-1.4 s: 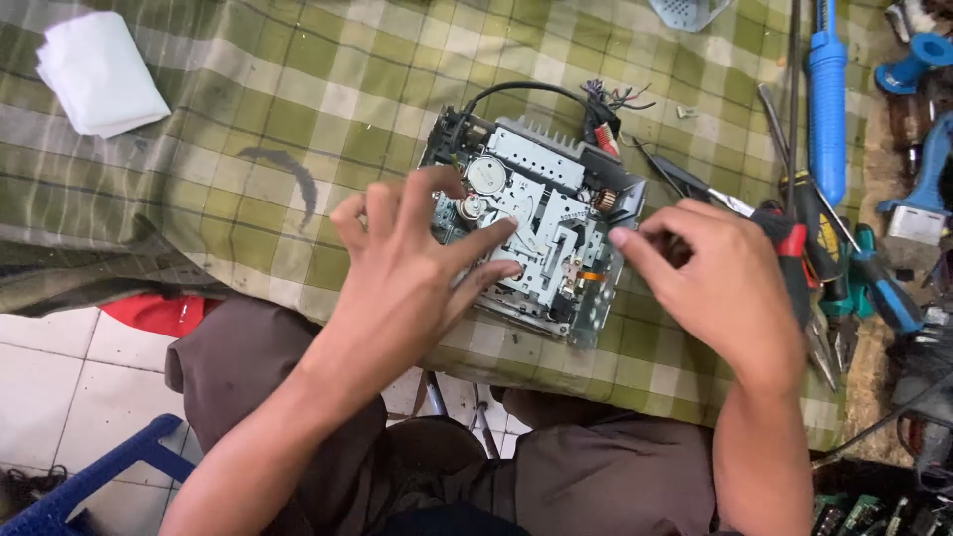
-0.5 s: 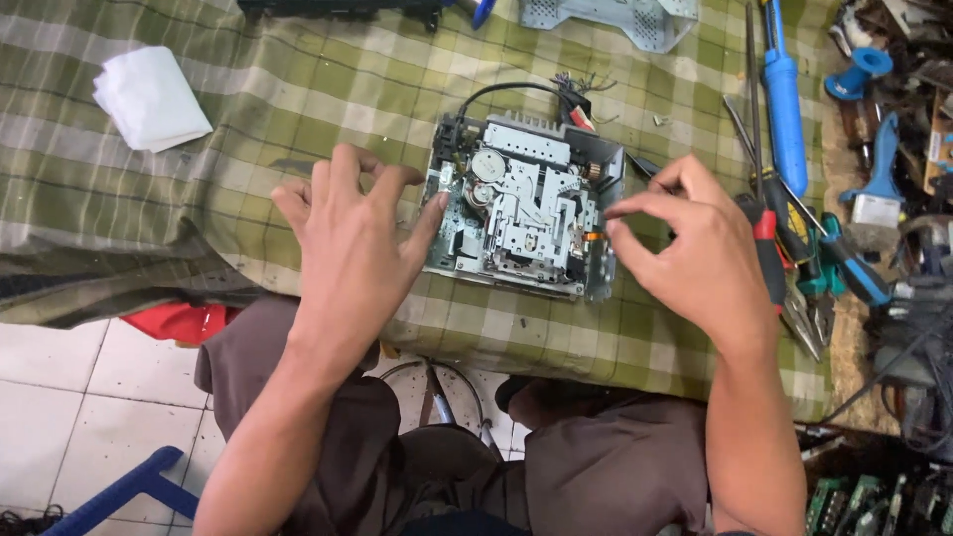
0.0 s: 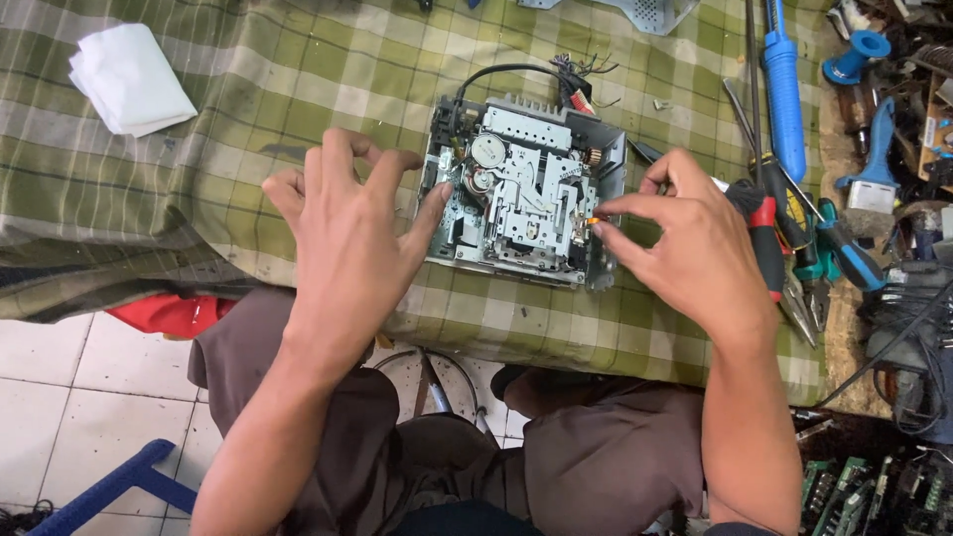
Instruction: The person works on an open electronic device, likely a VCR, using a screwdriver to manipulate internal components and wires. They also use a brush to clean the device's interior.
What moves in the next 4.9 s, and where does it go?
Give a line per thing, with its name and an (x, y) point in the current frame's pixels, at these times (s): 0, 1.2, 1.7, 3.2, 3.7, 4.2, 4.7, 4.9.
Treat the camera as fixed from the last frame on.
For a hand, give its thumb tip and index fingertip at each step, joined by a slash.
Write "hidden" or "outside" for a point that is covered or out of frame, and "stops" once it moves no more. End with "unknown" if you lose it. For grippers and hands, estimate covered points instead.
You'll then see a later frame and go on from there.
open metal disc player chassis: (521, 194) (507, 188) (505, 186) (488, 174) (512, 191) (528, 213) (538, 176) (533, 172)
left hand: (445, 190)/(407, 171) (437, 197)/(388, 185) (435, 201)/(388, 188) (439, 192)/(385, 120) (440, 208)/(373, 191) (403, 186)/(380, 216) (486, 86)/(488, 58) (506, 138)/(507, 116)
right hand: (601, 233)/(605, 209) (592, 235)/(596, 211) (587, 240)/(590, 210) (539, 224)/(541, 168) (586, 151)/(597, 114) (619, 179)/(631, 189) (691, 161)/(696, 173) (699, 164)/(702, 164)

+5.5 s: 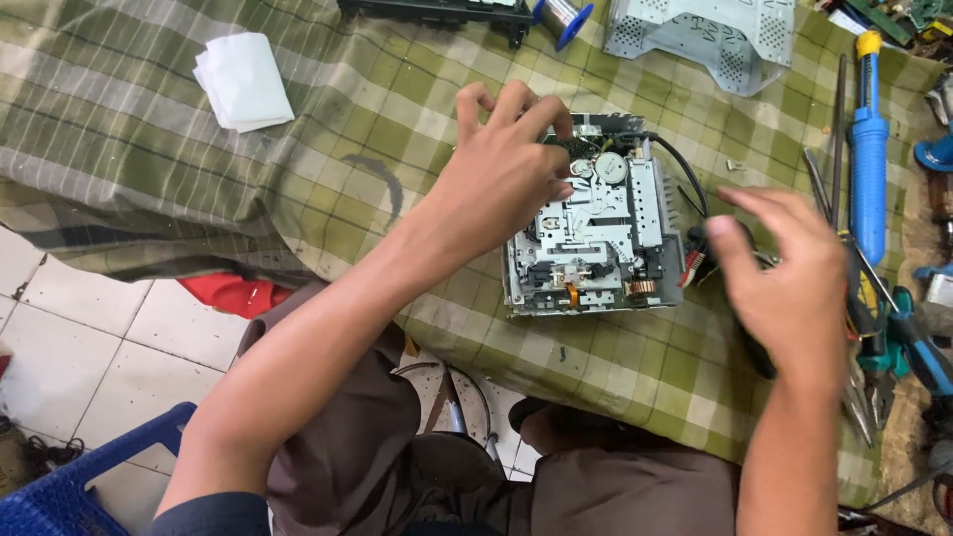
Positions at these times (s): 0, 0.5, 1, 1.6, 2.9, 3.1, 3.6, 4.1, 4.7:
open metal disc player chassis: (590, 216) (573, 236) (566, 240) (574, 226) (560, 236) stops
thin green-handled screwdriver: (695, 208) (695, 208) (695, 208) (695, 208) (688, 189) (681, 190) (660, 191) (657, 189) (636, 189)
left hand: (569, 198)/(549, 179) (537, 189)/(547, 197) (578, 222)/(571, 204) (564, 183)/(554, 166) (555, 196)/(538, 193) (545, 186)/(532, 194) (536, 177)/(532, 187) (538, 173)/(547, 158) (539, 159)/(537, 130)
right hand: (715, 221)/(723, 193) (649, 264)/(654, 267) (730, 265)/(722, 247) (701, 266)/(701, 258) (608, 196)/(617, 194) (591, 206)/(617, 195) (588, 202)/(601, 202) (587, 200)/(600, 202) (562, 229)/(577, 204)

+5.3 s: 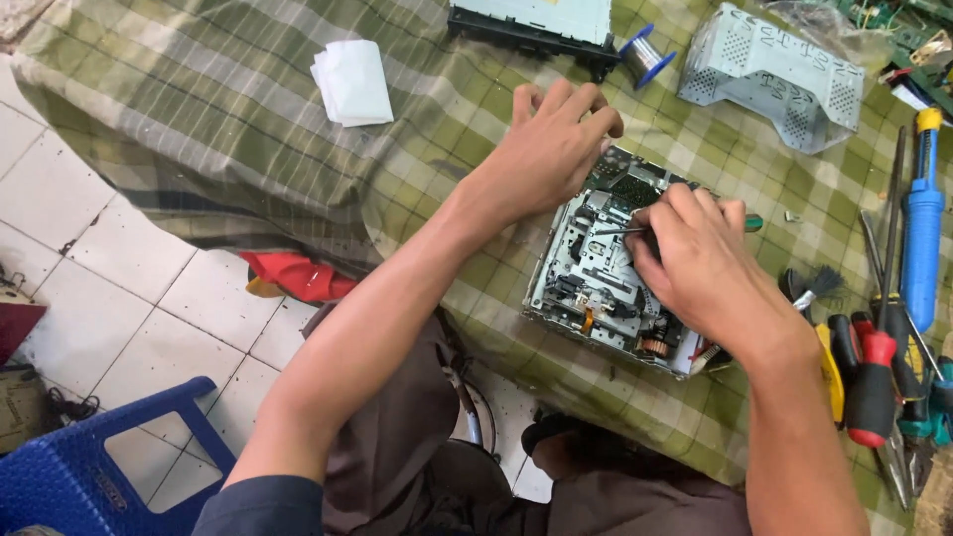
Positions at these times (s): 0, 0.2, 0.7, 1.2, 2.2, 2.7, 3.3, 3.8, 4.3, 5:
thin green-handled screwdriver: (677, 228) (677, 232) (730, 228) (738, 226) (719, 228) (740, 222) (721, 230) (723, 232) (719, 228) (719, 219)
left hand: (599, 140)/(608, 133) (593, 140)/(606, 133) (601, 156)/(610, 145) (638, 241)/(642, 198) (634, 242)/(639, 188) (634, 242)/(637, 186) (636, 240)/(637, 186) (635, 239)/(637, 186) (638, 224)/(621, 220) (604, 201)/(630, 202)
right hand: (632, 249)/(644, 240) (633, 248)/(644, 239) (676, 232)/(689, 230) (683, 234)/(688, 233) (676, 235)/(676, 235) (691, 239)/(699, 231) (675, 232)/(678, 235) (678, 232)/(682, 235) (675, 230)/(676, 238) (681, 228)/(675, 229)

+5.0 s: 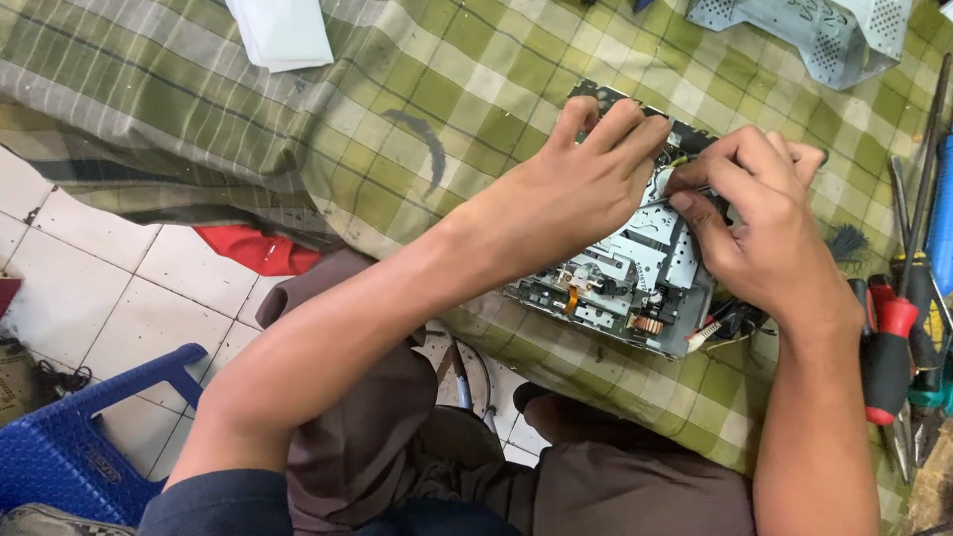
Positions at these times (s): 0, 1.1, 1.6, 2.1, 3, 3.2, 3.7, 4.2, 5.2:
open metal disc player chassis: (618, 235) (617, 234) (616, 230) (616, 228) (610, 224) (611, 224) (609, 222) stops
thin green-handled screwdriver: (730, 182) (726, 182) (725, 181) (781, 179) (723, 172) (724, 171) (722, 170) (728, 173) (736, 168)
left hand: (588, 162)/(620, 163) (588, 165)/(616, 163) (594, 163)/(625, 168) (583, 163)/(623, 174) (580, 158)/(621, 175) (573, 160)/(616, 175) (595, 157)/(622, 173) (590, 152)/(617, 170) (612, 153)/(625, 163)
right hand: (682, 192)/(676, 194) (684, 192)/(667, 199) (695, 185)/(669, 202) (753, 192)/(684, 210) (677, 184)/(667, 186) (679, 184)/(670, 195) (685, 184)/(666, 194) (696, 184)/(674, 189) (698, 173)/(663, 196)

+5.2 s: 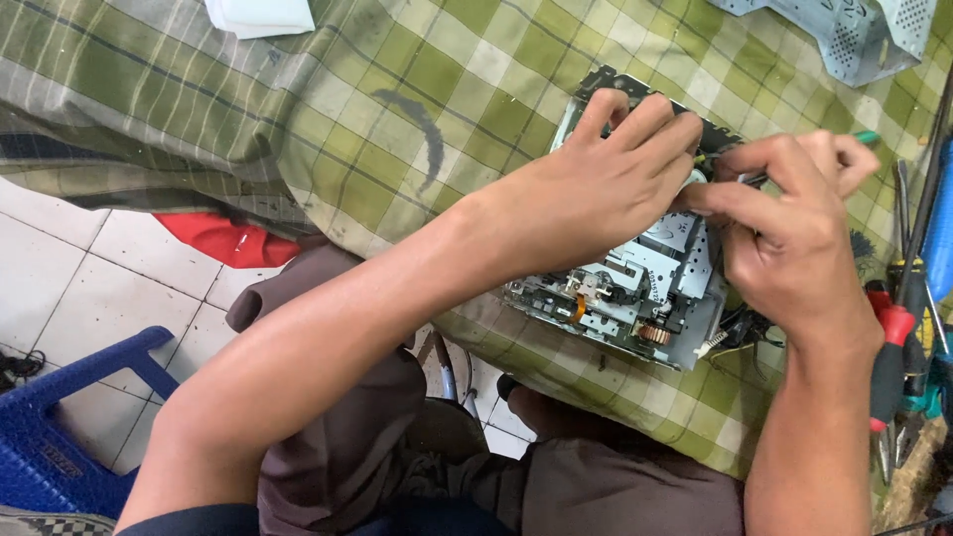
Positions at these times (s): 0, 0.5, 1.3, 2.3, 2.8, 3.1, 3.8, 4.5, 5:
open metal disc player chassis: (625, 231) (634, 222) (636, 214) (646, 223) (658, 213) (649, 194) (614, 179) (609, 184) (615, 217)
thin green-handled screwdriver: (767, 177) (791, 186) (767, 175) (810, 187) (785, 204) (727, 214) (691, 191) (671, 190) (667, 191)
left hand: (640, 159)/(652, 169) (612, 160)/(633, 169) (644, 153)/(659, 151) (585, 154)/(651, 160) (618, 111)/(649, 132) (588, 110)/(627, 94) (535, 60)/(574, 57) (529, 83)/(570, 88) (520, 111)/(582, 97)
right hand: (723, 180)/(685, 203) (767, 175)/(706, 201) (734, 169)/(684, 200) (763, 177)/(721, 196) (728, 205)/(723, 186) (675, 212)/(687, 194) (640, 197)/(662, 189) (639, 194)/(659, 178) (636, 198)/(653, 182)

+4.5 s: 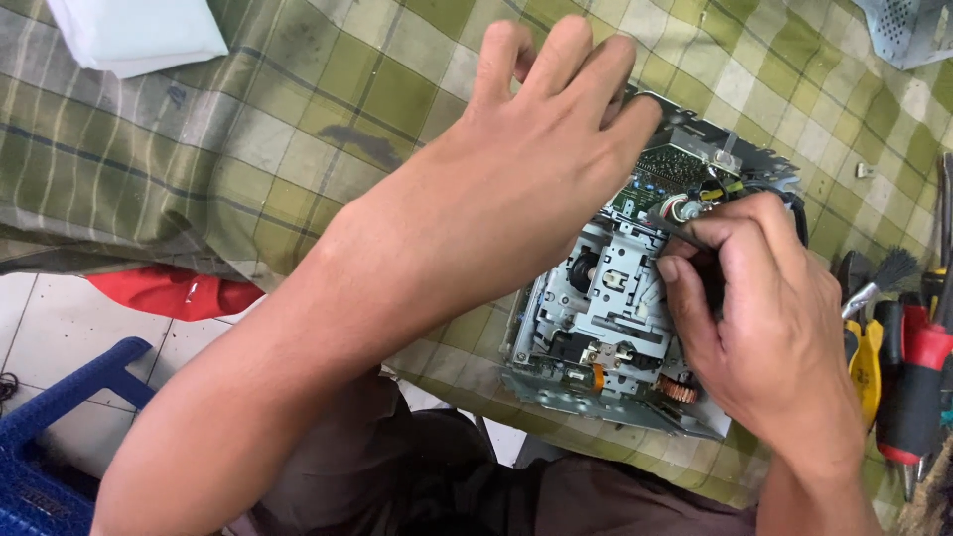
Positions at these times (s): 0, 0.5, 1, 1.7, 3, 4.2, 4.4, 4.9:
open metal disc player chassis: (646, 275) (648, 298) (648, 309) (651, 331) (661, 336) (676, 346) (680, 350) (673, 335)
thin green-handled screwdriver: (715, 253) (713, 261) (721, 274) (827, 324) (816, 294) (850, 296) (921, 300) (921, 311)
left hand: (534, 137)/(591, 142) (522, 166)/(603, 142) (528, 165)/(606, 143) (672, 250)/(685, 214) (665, 274)/(698, 231) (680, 242)/(739, 261) (685, 255)/(728, 265) (690, 278)/(680, 247)
right hand: (673, 256)/(698, 235) (672, 268)/(694, 248) (677, 287)/(699, 267) (785, 318)/(775, 294) (766, 286)/(745, 292) (794, 283)/(781, 282) (831, 294)/(833, 278) (846, 311)/(847, 286)

